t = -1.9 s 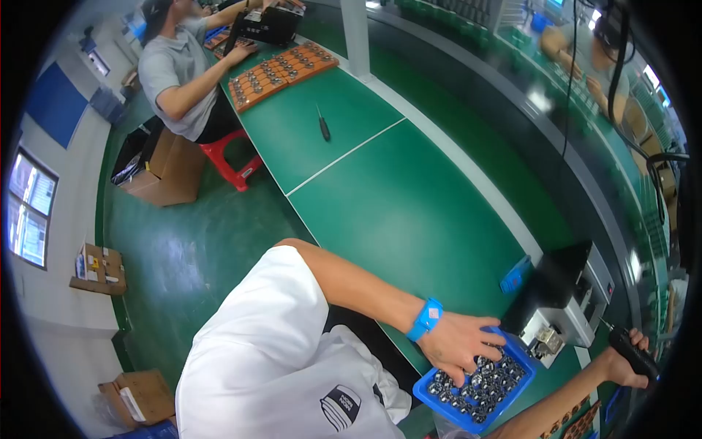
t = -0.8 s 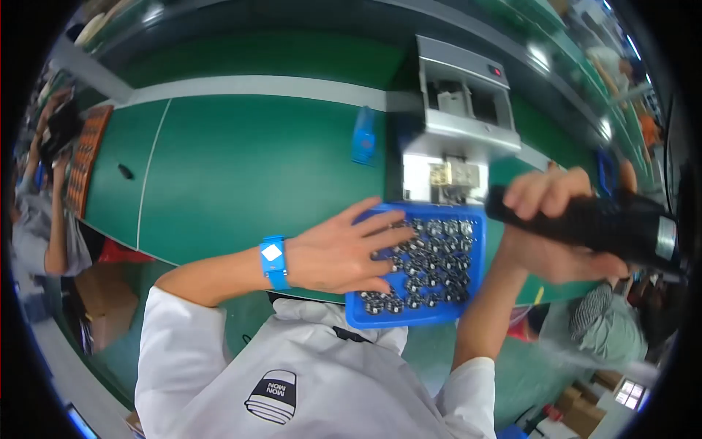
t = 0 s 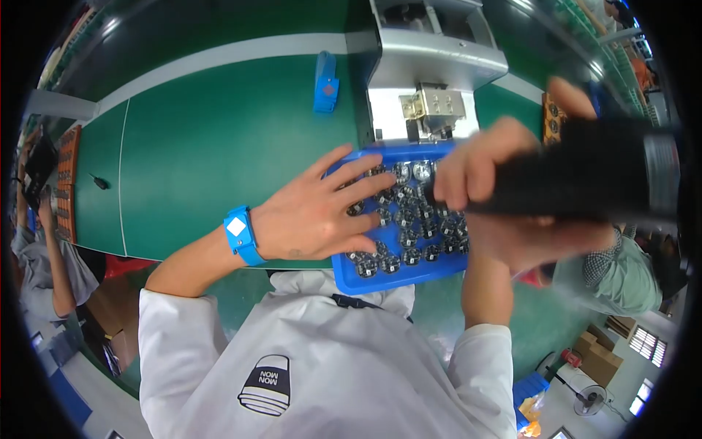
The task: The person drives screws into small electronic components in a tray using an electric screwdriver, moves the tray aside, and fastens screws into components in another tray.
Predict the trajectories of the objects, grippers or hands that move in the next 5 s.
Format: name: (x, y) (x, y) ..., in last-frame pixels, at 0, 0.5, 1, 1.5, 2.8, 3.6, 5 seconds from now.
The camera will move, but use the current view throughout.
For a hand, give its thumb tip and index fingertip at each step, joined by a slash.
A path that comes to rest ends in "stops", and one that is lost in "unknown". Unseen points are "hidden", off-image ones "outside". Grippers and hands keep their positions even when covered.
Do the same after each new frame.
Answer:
black electric screwdriver: (570, 176) (510, 232) (487, 280) (551, 213) (534, 273) (503, 281) (582, 135)
left hand: (365, 251)/(367, 220) (364, 249)/(373, 220) (362, 251)/(369, 218) (363, 251)/(366, 221) (362, 280)/(366, 240) (366, 278)/(374, 236) (371, 276)/(377, 234)
right hand: (625, 260)/(540, 59) (545, 296)/(493, 146) (481, 292)/(444, 168) (608, 295)/(592, 101) (556, 332)/(537, 188) (526, 317)/(495, 171) (626, 246)/(570, 47)

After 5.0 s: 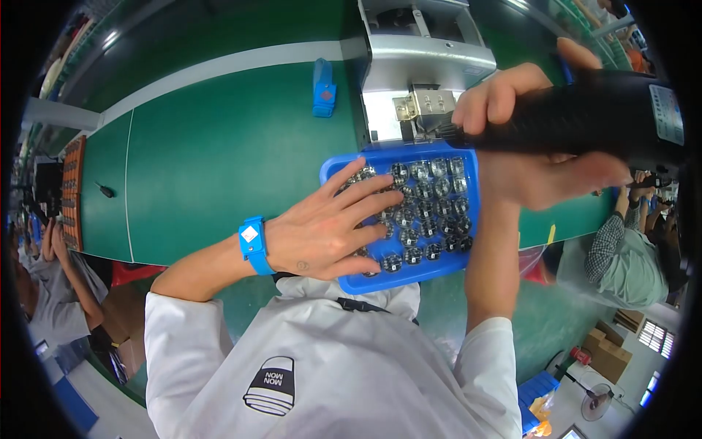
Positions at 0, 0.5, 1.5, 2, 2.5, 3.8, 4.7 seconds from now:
black electric screwdriver: (570, 119) (567, 105) (487, 267) (458, 293) (444, 314) (557, 121) (536, 287)
left hand: (372, 274)/(377, 232) (372, 273)/(374, 236) (364, 263)/(372, 230) (361, 260)/(372, 231) (361, 258)/(380, 230) (368, 269)/(374, 238) (370, 292)/(379, 251)
right hand: (625, 227)/(553, 33) (616, 211)/(543, 37) (450, 286)/(415, 243) (401, 272)/(402, 238) (383, 283)/(397, 256) (611, 215)/(520, 40) (555, 353)/(561, 214)

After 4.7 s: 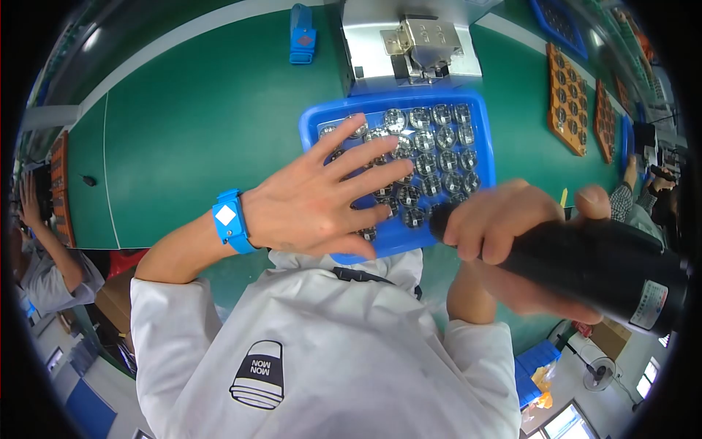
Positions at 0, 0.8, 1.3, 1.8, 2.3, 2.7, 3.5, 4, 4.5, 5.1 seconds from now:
black electric screwdriver: (570, 263) (541, 248) (544, 232) (539, 225) (530, 250) (538, 239) (537, 251) (532, 255) (529, 252) (606, 60)
right hand: (583, 348)/(606, 165) (579, 315)/(543, 102) (574, 316)/(553, 121) (578, 299)/(535, 127) (542, 333)/(546, 161) (566, 317)/(555, 154) (560, 325)/(559, 167) (525, 310)/(544, 171) (553, 292)/(529, 114) unknown

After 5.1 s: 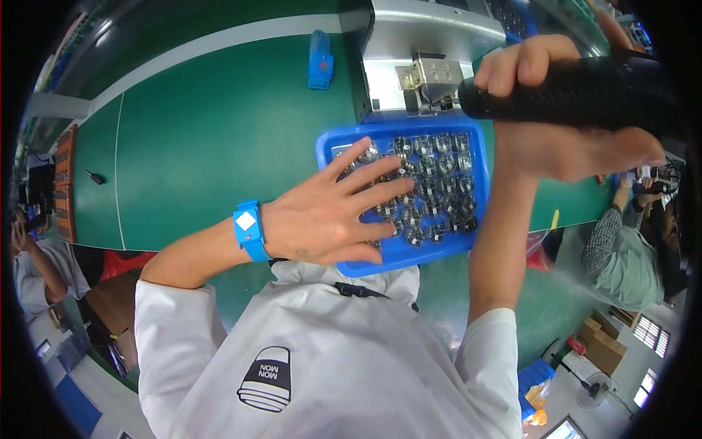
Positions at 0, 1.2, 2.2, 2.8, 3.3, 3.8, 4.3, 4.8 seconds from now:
black electric screwdriver: (576, 93) (569, 67) (506, 271) (483, 306) (580, 186) (605, 181) (597, 219) (578, 148)
left hand: (374, 267)/(382, 233) (373, 267)/(382, 233) (364, 263)/(380, 228) (367, 263)/(381, 226) (366, 265)/(386, 230) (370, 228)/(387, 199) (377, 176)/(372, 145) (358, 195)/(351, 163)
right hand: (660, 202)/(592, 11) (656, 131)/outside (522, 343)/(520, 221) (453, 279)/(412, 273) (623, 281)/(640, 113) (630, 278)/(647, 107) (624, 278)/(645, 160) (645, 235)/(583, 20)

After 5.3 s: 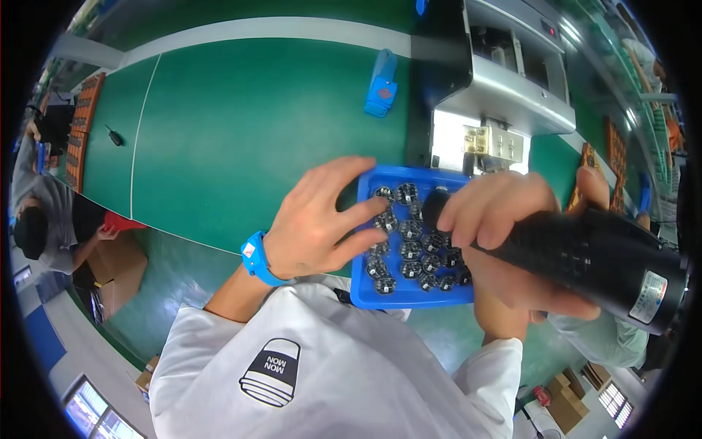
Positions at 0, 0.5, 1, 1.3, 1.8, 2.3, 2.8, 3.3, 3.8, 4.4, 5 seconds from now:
black electric screwdriver: (559, 250) (521, 225) (513, 225) (522, 226) (518, 221) (525, 221) (517, 229) (525, 224) (519, 218) (500, 213) (463, 231)
right hand: (586, 347)/(607, 147) (550, 326)/(535, 119) (549, 324)/(520, 127) (550, 322)/(522, 136) (546, 317)/(515, 126) (559, 310)/(522, 128) (531, 297)/(505, 143) (548, 321)/(512, 135) (540, 317)/(500, 129) (513, 322)/(425, 98) (508, 286)/(392, 104)

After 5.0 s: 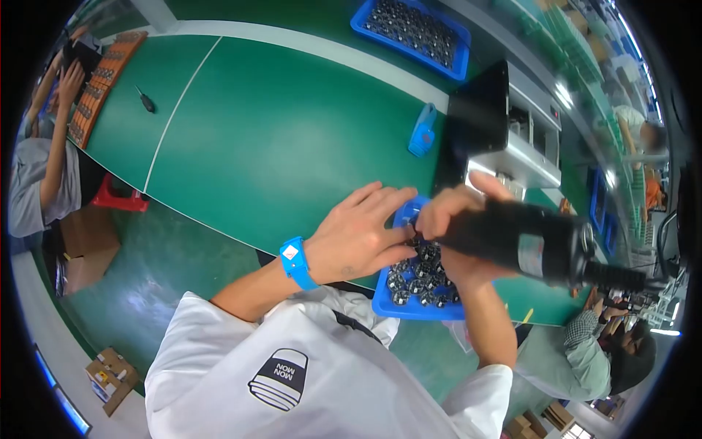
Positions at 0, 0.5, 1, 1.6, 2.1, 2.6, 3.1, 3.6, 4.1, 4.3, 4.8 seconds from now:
black electric screwdriver: (505, 236) (508, 234) (511, 228) (509, 240) (517, 239) (605, 291) (605, 258) (598, 253) (591, 251) (594, 255) (607, 273)
blue tray of round components: (411, 32) (411, 32) (411, 32) (411, 32) (411, 32) (411, 32) (357, 8) (306, 34) (276, 90) stops
left hand: (408, 257)/(407, 233) (409, 257)/(408, 232) (410, 258)/(407, 233) (412, 260)/(405, 237) (411, 259)/(410, 236) (362, 136)/(363, 118) (293, 7)/(289, 10) (247, 72)/(239, 83) (332, 262)/(328, 234) (392, 329)/(396, 273) (402, 326)/(412, 260)
right hand: (529, 268)/(469, 156) (540, 261)/(487, 180) (519, 239)/(484, 180) (515, 237)/(463, 184) (504, 257)/(501, 169) (622, 327)/(644, 238) (626, 277)/(634, 220) (623, 274)/(624, 213) (619, 274)/(617, 222) (622, 276)/(620, 226) (623, 326)/(640, 227)

